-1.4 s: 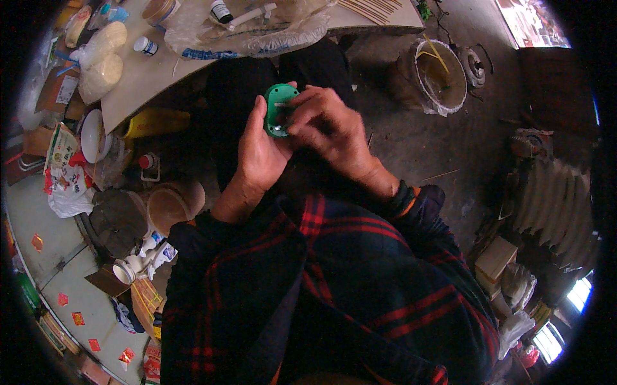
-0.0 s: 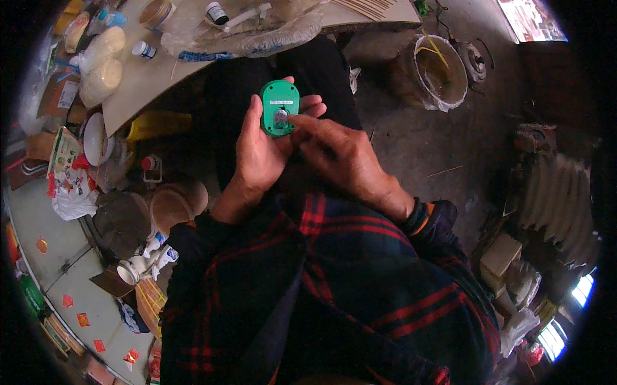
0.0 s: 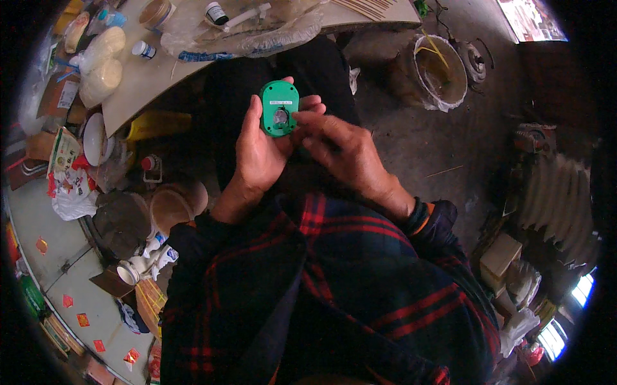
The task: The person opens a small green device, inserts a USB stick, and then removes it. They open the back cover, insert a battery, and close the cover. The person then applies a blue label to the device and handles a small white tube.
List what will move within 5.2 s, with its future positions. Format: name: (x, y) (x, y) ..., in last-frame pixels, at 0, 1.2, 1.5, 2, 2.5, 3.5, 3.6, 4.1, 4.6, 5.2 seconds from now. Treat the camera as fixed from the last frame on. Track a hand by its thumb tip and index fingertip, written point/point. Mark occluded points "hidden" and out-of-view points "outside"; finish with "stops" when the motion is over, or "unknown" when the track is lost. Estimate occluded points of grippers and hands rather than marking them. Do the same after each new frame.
green glucose meter: (280, 108) (283, 109) (283, 109) (283, 110) (285, 113) (293, 117) (293, 117) (284, 112) (282, 113) (289, 114)
small green battery cover: hidden (334, 114) (324, 127) (306, 152) (318, 148) (307, 156) (307, 156) hidden hidden (301, 121)
silver coin battery: (281, 117) (282, 118) (283, 120) (283, 119) (285, 120) (295, 127) (295, 127) (284, 122) (281, 123) (290, 121)
left hand: (251, 95)/(292, 81) (259, 93)/(304, 92) (258, 94)/(304, 91) (256, 95)/(302, 91) (260, 96)/(307, 91) (270, 102)/(312, 98) (271, 102)/(312, 99) (258, 97)/(306, 92) (253, 99)/(300, 93) (262, 100)/(300, 94)
right hand: (307, 141)/(300, 116) (343, 107)/(335, 101) (308, 155)/(293, 121) (314, 145)/(302, 120) (324, 141)/(310, 117) (312, 149)/(306, 121) (311, 148)/(303, 120) (310, 154)/(291, 123) (315, 160)/(291, 125) (314, 124)/(308, 114)

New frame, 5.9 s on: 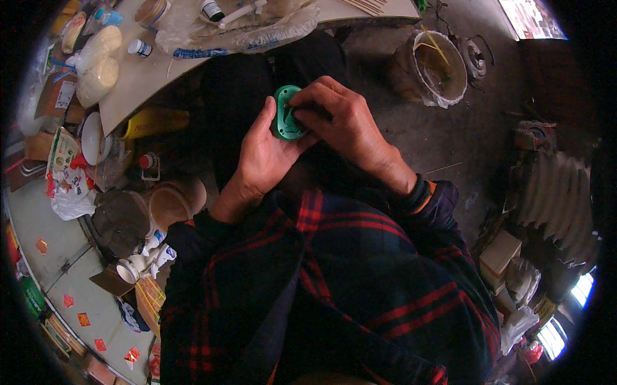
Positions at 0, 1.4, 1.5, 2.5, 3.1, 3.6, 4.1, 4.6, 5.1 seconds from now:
green glucose meter: (287, 112) (273, 109) (274, 108) (286, 113) stops
small green battery cover: (292, 117) (298, 121) (301, 121) (309, 112) (312, 111) (290, 124) (294, 120) stops
silver coin battery: hidden (273, 116) (275, 117) (285, 121) (287, 122) hidden hidden hidden hidden
left hand: (263, 99)/(296, 92) (250, 95)/(294, 87) (250, 95)/(294, 86) (263, 98)/(300, 98) (264, 99)/(301, 98) (265, 98)/(296, 97) (267, 101)/(297, 98) stops
right hand: (303, 113)/(299, 103) (316, 124)/(314, 116) (314, 125)/(312, 118) (318, 113)/(313, 107) (316, 108)/(310, 103) (299, 119)/(300, 113) (302, 114)/(303, 108) stops

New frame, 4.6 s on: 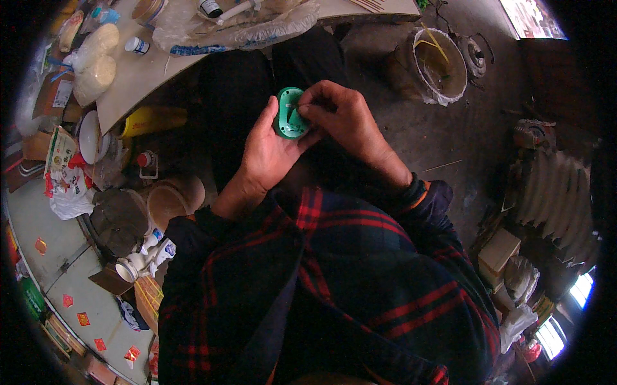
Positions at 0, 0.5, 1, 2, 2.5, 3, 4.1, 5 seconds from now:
small green battery cover: (295, 117) (295, 122) (297, 119) (295, 119) (307, 113) (298, 121) hidden hidden
left hand: (269, 97)/(301, 93) (270, 98)/(301, 95) (270, 97)/(301, 97) (270, 99)/(302, 94) (271, 96)/(307, 94) (272, 97)/(304, 94) (307, 114)/(285, 71) (264, 97)/(297, 95)
right hand: (304, 112)/(304, 106) (303, 112)/(301, 108) (306, 110)/(305, 106) (306, 111)/(306, 103) (317, 104)/(314, 101) (306, 114)/(308, 107) (313, 105)/(301, 97) (304, 97)/(301, 85)

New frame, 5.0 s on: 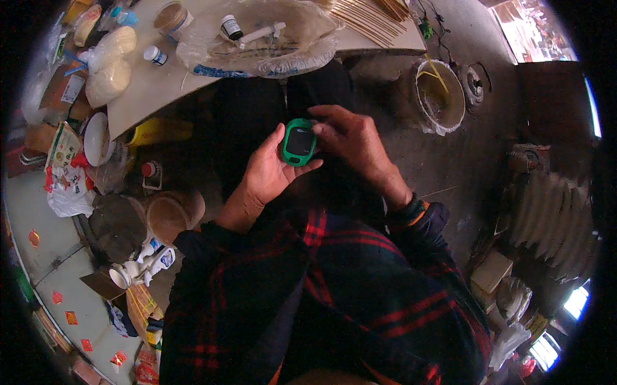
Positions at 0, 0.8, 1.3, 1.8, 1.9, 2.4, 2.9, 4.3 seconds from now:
small white test strip: hidden hidden hidden hidden hidden hidden (306, 112) (298, 128)
right hand: (315, 128)/(313, 115) (272, 39)/(274, 37) (285, 20)/(274, 14) (288, 27)/(290, 23) (282, 28)/(286, 22) (277, 38)/(280, 30) (308, 102)/(308, 99) (300, 124)/(302, 121)

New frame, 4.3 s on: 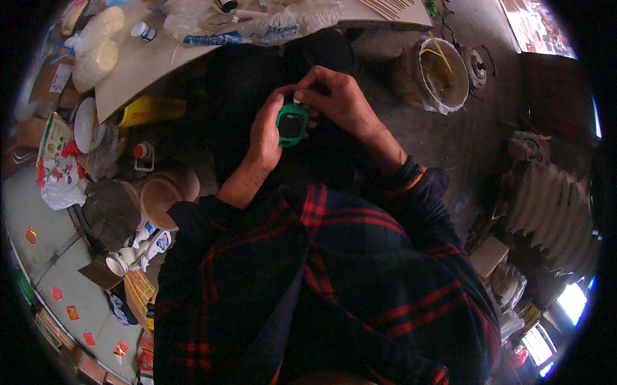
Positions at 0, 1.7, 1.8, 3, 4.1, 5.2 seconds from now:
green glucose meter: (291, 124) (291, 123) (291, 123) hidden (292, 123) (293, 111)
small white test strip: (297, 99) (298, 92) (298, 92) (297, 92) (297, 92) (306, 80)
right hand: (298, 95)/(300, 92) (305, 80)/(299, 77) (305, 81)/(299, 78) (306, 82)/(300, 78) (302, 84)/(299, 80) (307, 84)/(300, 74)

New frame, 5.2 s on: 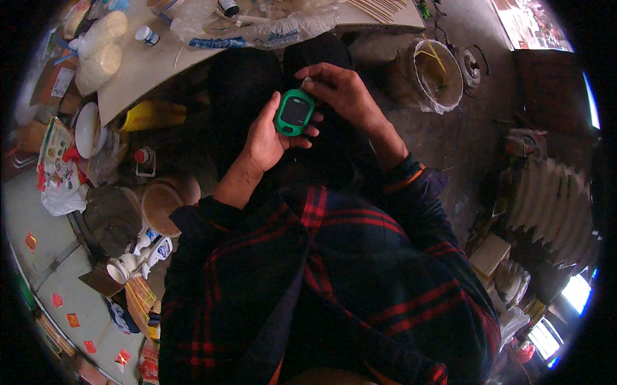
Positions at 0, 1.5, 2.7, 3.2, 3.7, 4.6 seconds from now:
small white test strip: (306, 83) (305, 82) (305, 82) (306, 82) (303, 86) (297, 92)
left hand: (274, 93)/(307, 101) (292, 124)/(294, 99) (292, 128)/(295, 98) (293, 126)/(296, 100) (289, 122)/(294, 100) (276, 104)/(297, 102)

